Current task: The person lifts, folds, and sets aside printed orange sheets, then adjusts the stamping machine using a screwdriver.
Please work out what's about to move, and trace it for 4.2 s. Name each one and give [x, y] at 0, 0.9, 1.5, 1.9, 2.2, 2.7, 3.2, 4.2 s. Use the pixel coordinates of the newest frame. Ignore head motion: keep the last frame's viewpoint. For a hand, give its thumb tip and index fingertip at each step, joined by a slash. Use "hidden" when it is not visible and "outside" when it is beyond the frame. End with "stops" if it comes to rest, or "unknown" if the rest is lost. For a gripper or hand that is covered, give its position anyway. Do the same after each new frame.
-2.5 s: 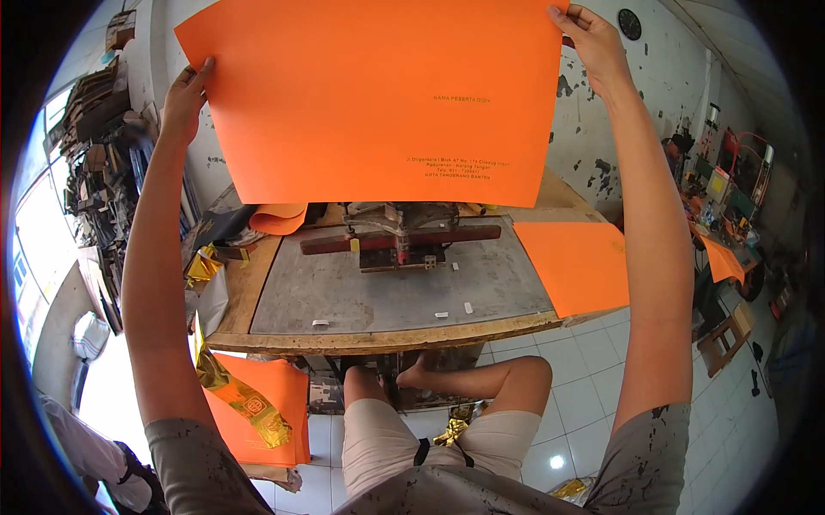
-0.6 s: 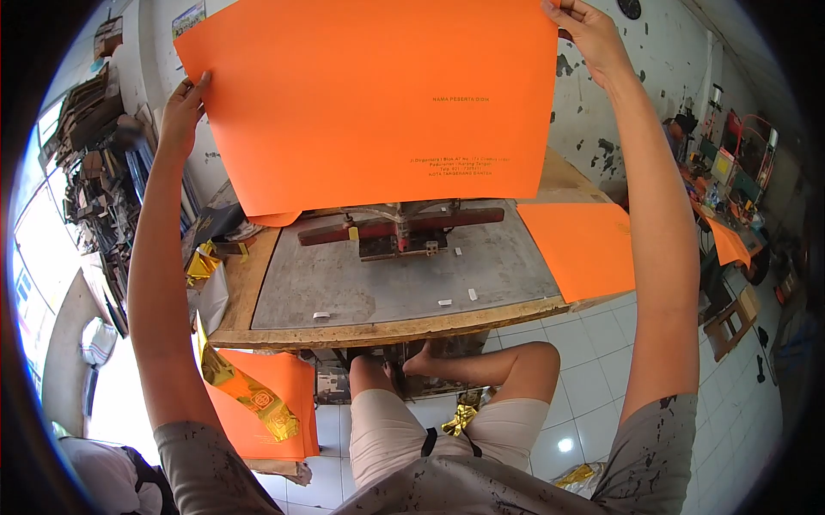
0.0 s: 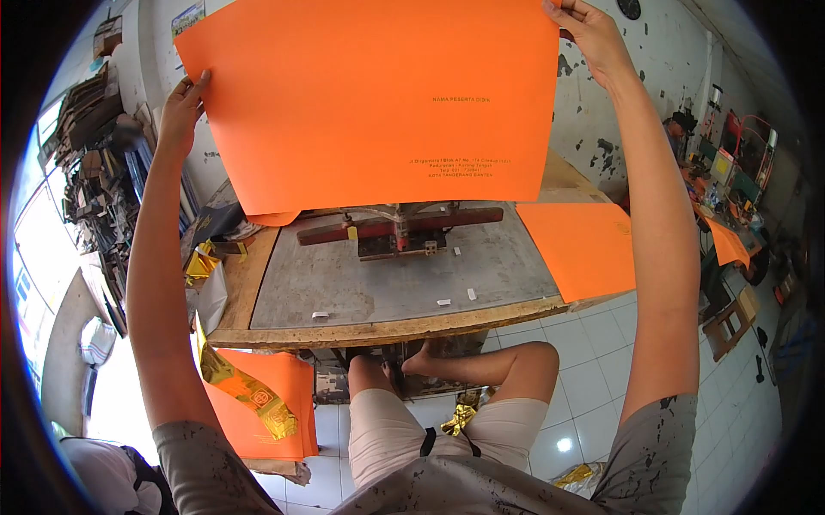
printed orange sheet: [373, 99] [376, 92] [379, 87] [378, 88] [379, 89] [380, 92] [380, 92] [381, 82]
left hand: [205, 71]/[210, 73] [207, 61]/[212, 62] [207, 57]/[210, 57] [205, 59]/[209, 59] [206, 60]/[209, 61] [207, 62]/[211, 61] [207, 60]/[212, 59] [208, 46]/[212, 47]
right hand: [546, 2]/[543, 9] outside/[546, 2] outside outside outside outside/[552, 3] outside/[550, 2] outside

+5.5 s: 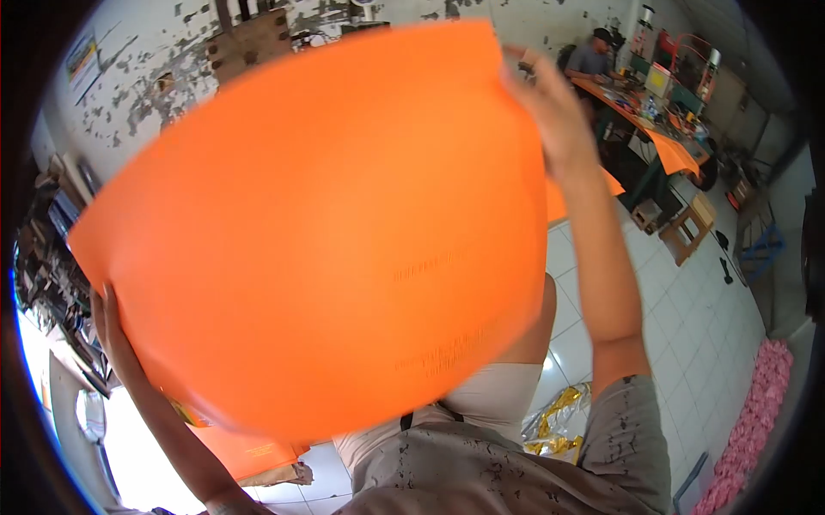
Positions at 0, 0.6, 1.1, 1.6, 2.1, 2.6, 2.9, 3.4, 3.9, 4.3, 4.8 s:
printed orange sheet: [322, 238] [353, 253] [244, 68] [257, 56] [272, 52] [268, 54] [266, 51] [265, 60] stops
left hand: [103, 285]/[105, 273] [150, 318]/[134, 314] [66, 140]/[62, 116] [79, 118]/[74, 95] [92, 107]/[84, 85] [89, 98]/[83, 78] [92, 98]/[84, 77] [96, 99]/[89, 79] stops
right hand: [509, 69]/[498, 53] [508, 193]/[514, 164] outside outside outside outside outside outside [452, 2]/outside stops

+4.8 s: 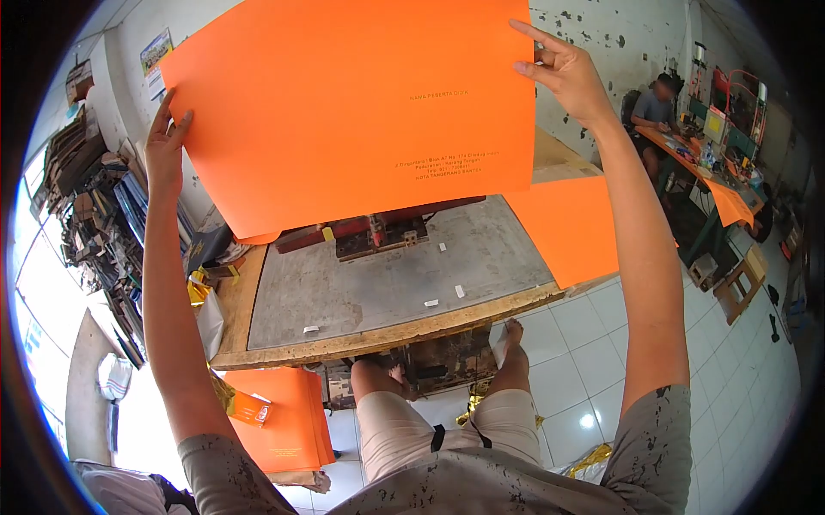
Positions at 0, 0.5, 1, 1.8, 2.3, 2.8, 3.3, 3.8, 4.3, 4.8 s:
printed orange sheet: [349, 109] [350, 109] [357, 110] [636, 270] [705, 294] [654, 223] [677, 137] [698, 148] [706, 148] [708, 152]
left hand: [189, 111]/[178, 91] [190, 109]/[179, 90] [177, 121]/[171, 98] [513, 283]/[493, 239] [620, 301]/[640, 326] [515, 213]/[558, 176] [551, 66]/[550, 67] [574, 56]/[564, 61] [585, 51]/[575, 59] [588, 55]/[577, 62]
right hand: [518, 67]/[511, 29] [517, 67]/[510, 28] [529, 75]/[524, 42] [695, 317]/[721, 278] [765, 182]/[760, 155] [795, 189]/[794, 183] unknown

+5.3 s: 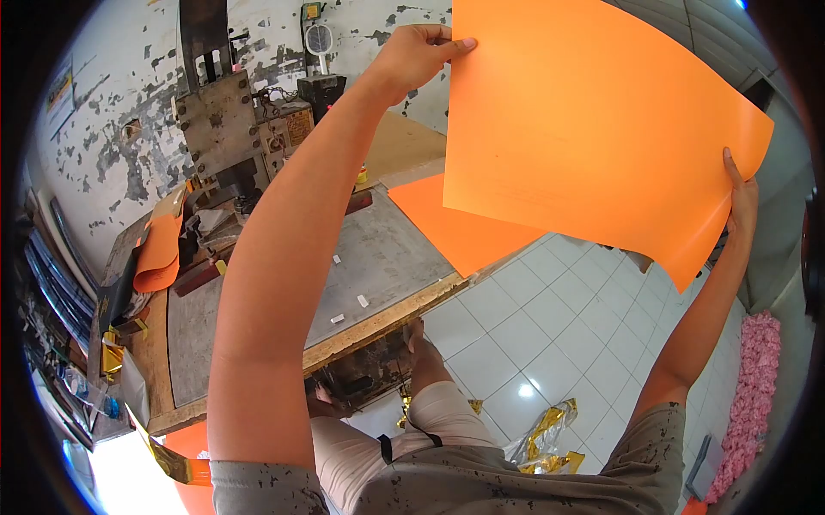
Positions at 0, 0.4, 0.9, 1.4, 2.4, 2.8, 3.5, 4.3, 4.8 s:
printed orange sheet: [603, 125] [604, 127] [603, 128] [605, 128] [604, 122] [605, 125] [542, 261] [526, 315] [520, 312]
left hand: [473, 45]/[463, 56] [474, 50]/[468, 58] [477, 51]/[470, 57] [479, 50]/[468, 63] [477, 42]/[465, 46] [471, 45]/[463, 55] [411, 188]/[405, 184] [350, 265]/[349, 258] [347, 261]/[347, 260]

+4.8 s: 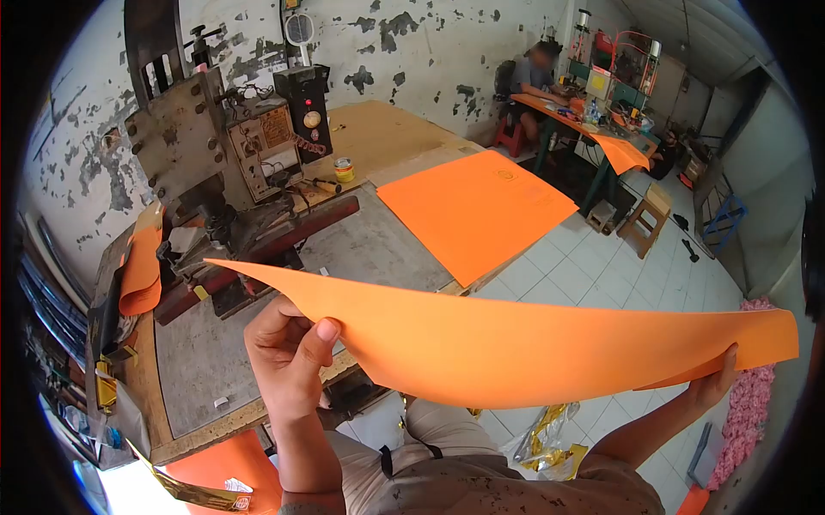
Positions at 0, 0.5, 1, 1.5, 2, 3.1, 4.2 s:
printed orange sheet: [535, 353] [516, 326] [508, 316] [495, 286] [502, 261] [507, 240] [547, 178]
left hand: [327, 321]/[327, 314] [313, 313]/[310, 305] [311, 314]/[306, 307] [308, 313]/[305, 305] [315, 286]/[316, 281] [324, 253]/[326, 246] [399, 145]/[399, 153]
right hand: [734, 349]/[738, 328] [734, 346]/[737, 323] [735, 340]/[736, 316] [735, 328]/[736, 303] [731, 313]/[733, 289] [725, 299]/[732, 278] [716, 211]/[722, 200]

